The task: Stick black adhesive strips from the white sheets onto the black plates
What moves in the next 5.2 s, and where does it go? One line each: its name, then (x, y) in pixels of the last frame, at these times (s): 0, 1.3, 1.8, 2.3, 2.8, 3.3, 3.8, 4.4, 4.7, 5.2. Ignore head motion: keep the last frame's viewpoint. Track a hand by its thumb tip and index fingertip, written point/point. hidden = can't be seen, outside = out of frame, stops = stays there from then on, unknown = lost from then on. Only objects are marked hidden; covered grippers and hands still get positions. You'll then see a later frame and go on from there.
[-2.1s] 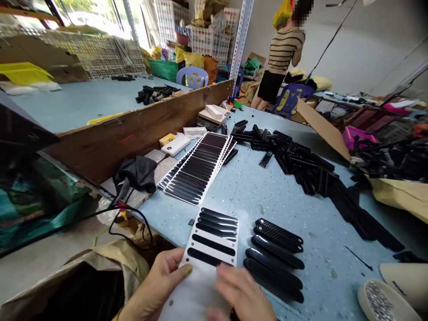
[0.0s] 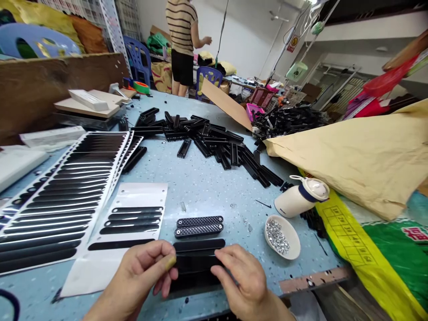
white backing sheet with a few black strips: (124, 235) (124, 235) (124, 235) (124, 235) (124, 235) (124, 235) (124, 235) (115, 261) (95, 318) outside
black adhesive strip: (195, 262) (199, 237) (193, 238) (191, 236) (193, 236) (198, 235) (197, 237) (197, 244) stops
black adhesive strip: (120, 244) (120, 244) (120, 244) (120, 244) (120, 244) (120, 244) (120, 244) (120, 244) outside outside
left hand: (179, 252)/(176, 266) (173, 241)/(180, 236) (173, 242)/(179, 239) (173, 242)/(180, 235) (176, 240)/(183, 239) (175, 241)/(182, 238) (176, 240)/(182, 238) (96, 317)/(106, 290) outside outside
right hand: (220, 267)/(211, 256) (220, 238)/(212, 233) (211, 238)/(204, 234) (209, 238)/(203, 236) (208, 237)/(202, 233) (220, 234)/(213, 227) (210, 231)/(212, 234) (157, 286)/(143, 278) outside outside

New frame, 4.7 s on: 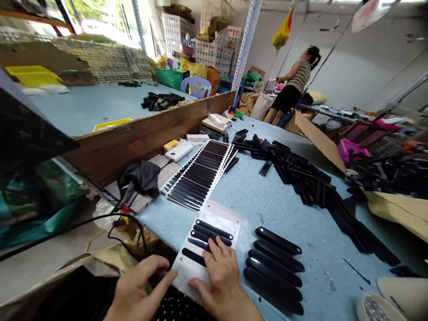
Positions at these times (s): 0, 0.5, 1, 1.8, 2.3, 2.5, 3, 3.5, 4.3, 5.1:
white backing sheet with a few black strips: (209, 250) (213, 251) (217, 222) (221, 211) stops
black adhesive strip: (197, 259) (202, 260) (276, 210) (278, 255) (287, 252) (294, 248) (275, 234) (275, 234) (277, 232) (279, 231)
left hand: (179, 272)/(177, 268) (203, 267)/(209, 267) (202, 226)/(202, 218) (280, 240)/(271, 248) (267, 233)/(265, 237) (263, 226)/(263, 224) (263, 226)/(264, 223) (264, 225)/(266, 225) stops
right hand: (193, 278)/(202, 252) (205, 268)/(202, 258) (280, 216)/(275, 215) (313, 274)/(308, 262) (308, 263)/(305, 258) (310, 258)/(308, 250) (295, 241)/(292, 234) (293, 240)/(289, 234) (290, 240)/(286, 234) (291, 244)/(288, 233)

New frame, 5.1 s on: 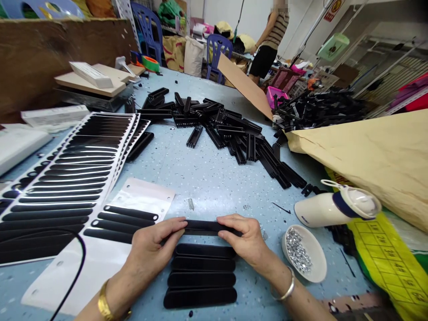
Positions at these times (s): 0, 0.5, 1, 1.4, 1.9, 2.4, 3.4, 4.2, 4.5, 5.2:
black adhesive strip: (203, 226) (206, 226) (206, 225) (205, 225) (205, 226) (217, 231) stops
black textured plate with end rivets: (203, 231) (206, 232) (206, 232) (204, 231) (205, 232) (217, 235) stops
thin black pick tool: (281, 208) (281, 208) (281, 208) (281, 208) (281, 208) (277, 204) (278, 198) (248, 222) (226, 239) (227, 227)
left hand: (181, 228)/(188, 224) (182, 228)/(186, 219) (186, 227)/(189, 218) (184, 227)/(190, 219) (185, 227)/(192, 219) (203, 238)/(214, 222) (211, 231)/(218, 236) (220, 237)/(226, 242) (218, 238)/(223, 247) (212, 232)/(217, 234)
right hand: (220, 232)/(215, 221) (225, 234)/(224, 218) (219, 231)/(221, 223) (219, 227)/(221, 225) (227, 215)/(225, 225) (275, 205)/(277, 202) (275, 203)/(275, 204) (221, 236)/(223, 243) (231, 242)/(224, 242) (237, 227)/(237, 240)

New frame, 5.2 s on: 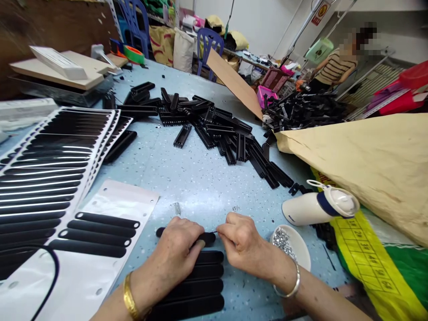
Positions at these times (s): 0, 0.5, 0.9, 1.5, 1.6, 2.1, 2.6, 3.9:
left hand: (199, 239)/(204, 240) (200, 239)/(200, 248) (200, 240)/(205, 241) (201, 240)/(204, 241) (201, 240)/(205, 240) (199, 240)/(208, 242) (200, 239)/(205, 248) (201, 243)/(206, 244)
right hand: (226, 232)/(225, 246) (216, 243)/(216, 248) (221, 226)/(217, 235) (223, 230)/(219, 237) (223, 232)/(216, 234) (227, 234)/(218, 240) (223, 248)/(222, 253) (225, 235)/(220, 245)

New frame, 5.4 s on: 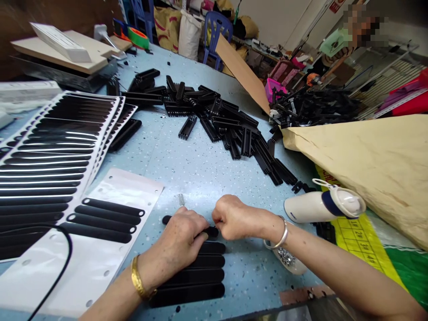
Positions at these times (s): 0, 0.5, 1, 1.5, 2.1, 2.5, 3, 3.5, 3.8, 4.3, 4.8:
thin black pick tool: (215, 225) (219, 224) (224, 224) (228, 224) (218, 231) hidden hidden hidden hidden hidden hidden
left hand: (204, 232)/(209, 235) (205, 231)/(210, 236) (205, 233)/(217, 231) (203, 232)/(208, 236) (202, 232)/(202, 236) (202, 232)/(201, 238) (203, 232)/(202, 237) (202, 232)/(203, 239) (203, 231)/(202, 237) (204, 232)/(222, 230) (202, 232)/(214, 235)
right hand: (222, 228)/(222, 234) (227, 229)/(225, 237) (220, 230)/(221, 232) (227, 224)/(230, 234) (221, 230)/(218, 237) (227, 245)/(219, 247) (220, 227)/(222, 231) (223, 242)/(218, 243) (220, 228)/(223, 231) (217, 232)/(223, 232) (216, 232)/(218, 240)

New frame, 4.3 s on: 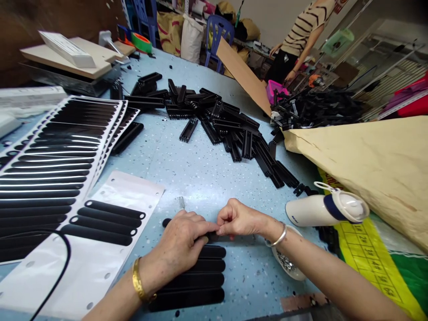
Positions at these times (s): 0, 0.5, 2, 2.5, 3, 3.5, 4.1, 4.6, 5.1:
black adhesive strip: (210, 235) (209, 237) (196, 228) (197, 226) (196, 226) (198, 225) (198, 223) (195, 239) (203, 246)
black textured plate with end rivets: (210, 238) (209, 240) (195, 235) (197, 235) (196, 235) (197, 231) (197, 230) (195, 244) (203, 250)
left hand: (205, 236)/(222, 234) (202, 235)/(214, 239) (179, 232)/(186, 232) (180, 233)/(187, 232) (179, 233)/(187, 231) (180, 232)/(187, 230) (180, 232)/(187, 230) (182, 240)/(189, 237) (193, 248)/(198, 242)
right hand: (217, 236)/(223, 236) (216, 236)/(218, 244) (215, 226)/(216, 234) (217, 221)/(219, 229) (215, 220)/(218, 229) (217, 218)/(218, 226) (216, 218)/(222, 224) (226, 218)/(224, 233) (218, 237)/(214, 244)

